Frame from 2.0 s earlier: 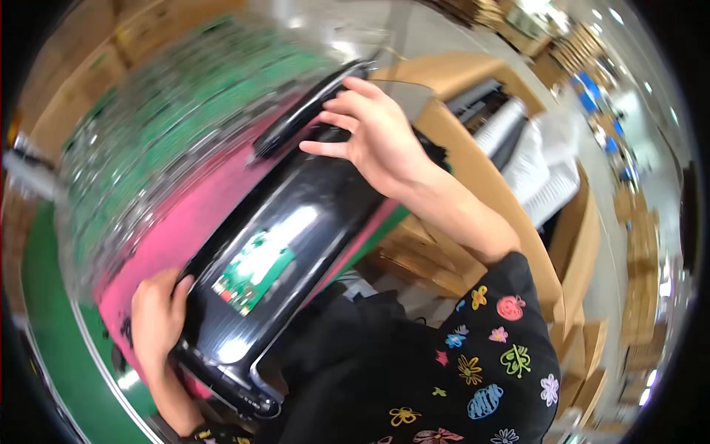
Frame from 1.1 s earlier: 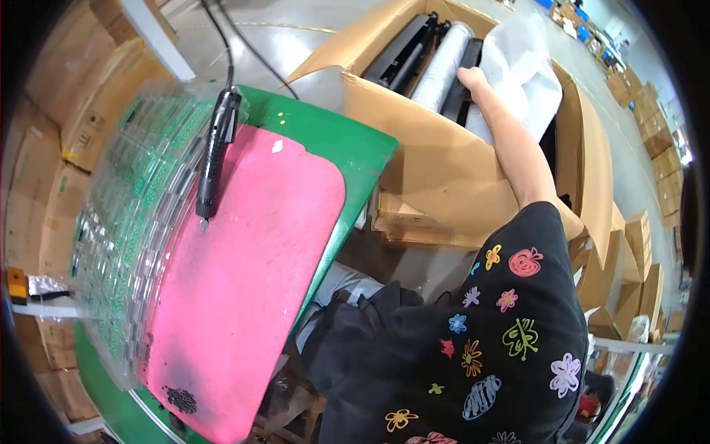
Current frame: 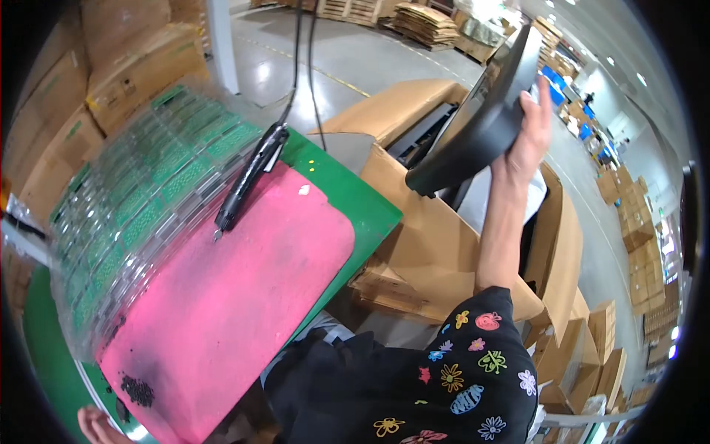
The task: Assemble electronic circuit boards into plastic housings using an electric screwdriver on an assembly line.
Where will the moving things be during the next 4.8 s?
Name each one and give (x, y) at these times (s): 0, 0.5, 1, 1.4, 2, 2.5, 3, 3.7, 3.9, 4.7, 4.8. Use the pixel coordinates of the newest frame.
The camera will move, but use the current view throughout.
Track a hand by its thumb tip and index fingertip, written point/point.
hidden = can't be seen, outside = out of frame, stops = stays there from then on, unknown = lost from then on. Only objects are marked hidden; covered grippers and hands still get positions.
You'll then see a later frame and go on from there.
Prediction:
black plastic housing: (483, 122) (259, 295) (211, 337) (198, 337) stops
green circuit board: hidden hidden hidden hidden (73, 171) (76, 234) (167, 308) (213, 326) (212, 325) (209, 329) (208, 329)
left hand: (96, 442)/(84, 429) (281, 403)/(240, 343) (166, 391)/(139, 373) (161, 323)/(150, 324) (166, 332)/(160, 333) (138, 327)/(99, 307) (162, 355)/(117, 321) (204, 372)/(173, 340) (200, 369)/(169, 335) (196, 374)/(167, 339) (195, 374)/(165, 339)
right hand: (515, 92)/(526, 74) (302, 379)/(220, 278) (286, 325)/(256, 321) (112, 243)/(107, 240) (77, 181)/(76, 170) (70, 228)/(59, 231) (162, 283)/(154, 268) (242, 316)/(211, 291) (243, 313)/(211, 290) (235, 317)/(204, 295) (235, 318)/(203, 296)

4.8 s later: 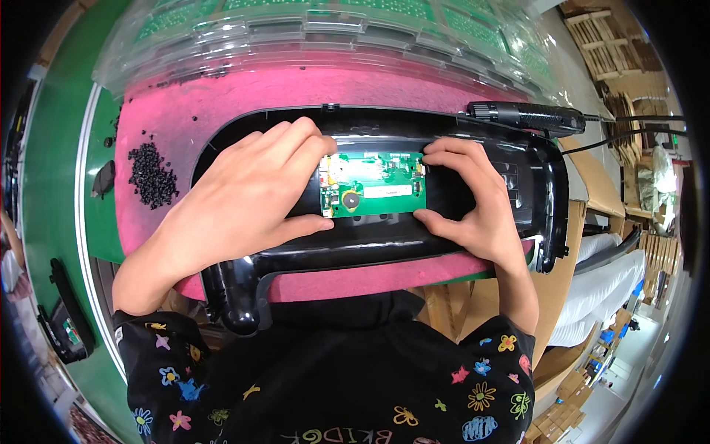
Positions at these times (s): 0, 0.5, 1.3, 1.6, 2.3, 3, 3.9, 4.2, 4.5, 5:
green circuit board: (373, 184) (376, 160) stops
black electric screwdriver: (526, 117) (526, 117) (530, 98) (527, 74) (490, 109) (535, 114) (509, 136) (527, 124) (531, 123) (518, 95)
left hand: (310, 219)/(326, 152) (275, 135)/(278, 95) (163, 136)/(166, 123) (169, 106)/(171, 94) (332, 124)/(342, 107) (334, 133)/(331, 129) (339, 146)/(336, 121) (330, 147)/(336, 132) (335, 167)/(331, 152) (323, 173)/(324, 159)
right hand: (426, 211)/(432, 162) (486, 168)/(512, 111) (552, 85)/(583, 91) (518, 63)/(537, 51) (572, 79)/(534, 28) (559, 81)/(537, 55) (598, 143)/(573, 86) (567, 105)/(543, 66) (549, 95)/(526, 63) (501, 60)/(469, 23)

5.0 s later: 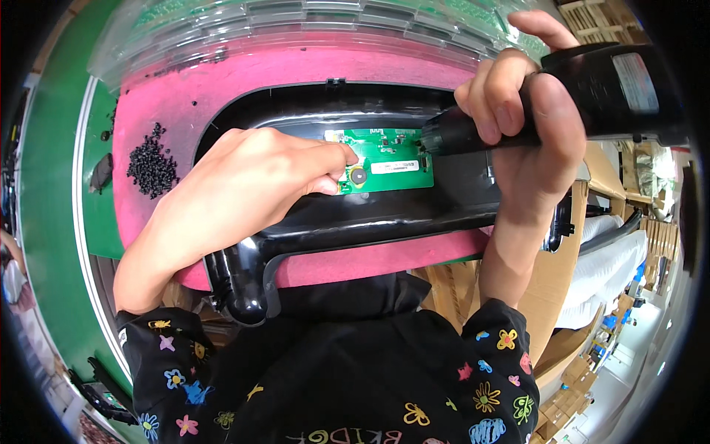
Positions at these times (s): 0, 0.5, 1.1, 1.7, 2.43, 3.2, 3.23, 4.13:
black electric screwdriver: (549, 109) (541, 149) (504, 163) (488, 147) (436, 56) (486, 191) (478, 189) (434, 241)
left hand: (320, 186)/(319, 173) (339, 187)/(331, 163) (333, 174)/(325, 152) (308, 103)/(276, 115) (311, 146)/(306, 131) (319, 176)/(312, 149) (318, 178)/(310, 152) (323, 151)/(316, 124)
right hand: (546, 81)/(502, 16) (641, 159)/(620, 77) (622, 228)/(616, 104) (563, 158)/(554, 38) (440, 58)/outside (639, 317)/(666, 124) (635, 317)/(660, 118) (372, 345)/(355, 65)

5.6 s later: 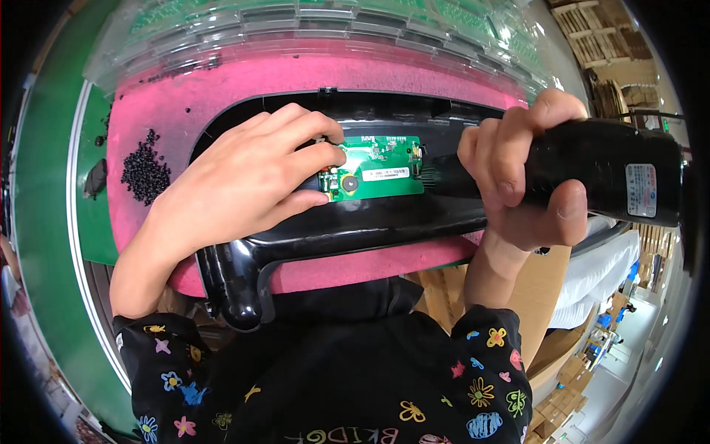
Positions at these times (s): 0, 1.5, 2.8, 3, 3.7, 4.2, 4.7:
black plastic housing: (372, 180) (18, 249) (54, 316) stops
black plastic housing: (605, 235) (605, 235) (592, 235) (591, 230) (589, 244) (601, 288) (476, 216)
green circuit board: (372, 169) hidden hidden hidden hidden hidden (63, 327)
black electric screwdriver: (549, 172) (481, 71) stops
left hand: (312, 200)/(336, 159) (33, 320)/(26, 300) (29, 254)/(19, 238) (28, 240)/(21, 221) (81, 206)/(84, 197) (110, 206)/(113, 204) (358, 251)/(386, 165)
right hand: (590, 201)/(535, 85) outside (574, 229)/(580, 240) (575, 230)/(575, 246) (559, 246)/(574, 252) (610, 306)/(607, 307) (504, 275)/(493, 262)

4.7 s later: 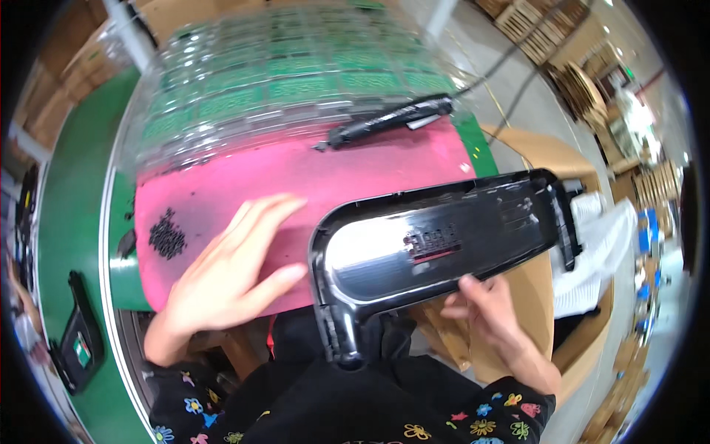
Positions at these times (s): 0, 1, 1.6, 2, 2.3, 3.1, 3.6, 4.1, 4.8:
black plastic housing: (435, 242) (328, 235) (309, 225) stops
green circuit board: hidden (360, 2) (283, 46) (279, 180) (292, 180) (292, 236) (290, 214) (285, 214) (283, 212)
left hand: (295, 271)/(297, 209) (246, 202)/(246, 189) (230, 168)/(227, 133) (242, 193)/(246, 135) (267, 217)/(253, 146) (253, 268)/(247, 221) (257, 251)/(247, 205) (252, 251)/(243, 205) (258, 249)/(246, 199)
right hand: (467, 278)/(457, 272) (379, 17)/(372, 10) (314, 40)/(309, 30) (317, 159)/(297, 144) (351, 169)/(347, 146) (351, 256)/(343, 206) (343, 223)/(334, 186) stops

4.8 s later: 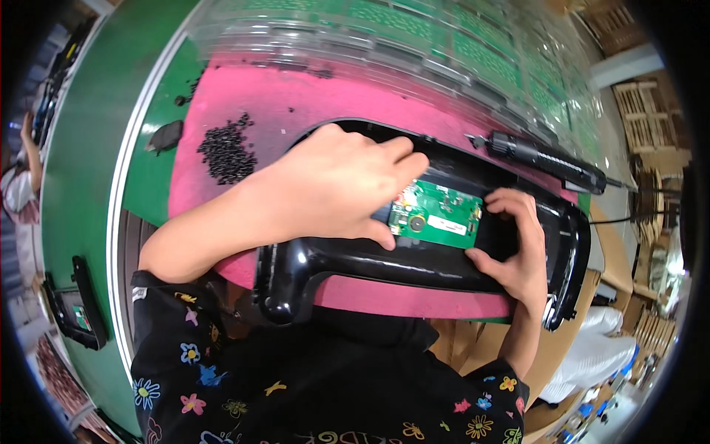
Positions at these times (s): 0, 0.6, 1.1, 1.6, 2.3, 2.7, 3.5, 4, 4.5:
black electric screwdriver: (546, 161) (549, 158) (564, 115) (563, 234) (565, 247) (573, 223) (560, 213) (566, 203) (567, 238)
left hand: (375, 235)/(394, 168) (290, 96)/(289, 87) (355, 99)/(364, 86) (416, 220)/(406, 190) (412, 152)/(409, 147) (397, 211)/(397, 194) (378, 200)/(384, 193) (376, 195)/(377, 189) (400, 206)/(393, 193)
right hand: (473, 251)/(492, 210) (587, 176)/(603, 166) (595, 107)/(578, 89) (644, 255)/(630, 212) (619, 281)/(619, 213) (601, 220)/(595, 173) (592, 203)/(586, 158) (574, 194)/(562, 152) (640, 267)/(632, 211)

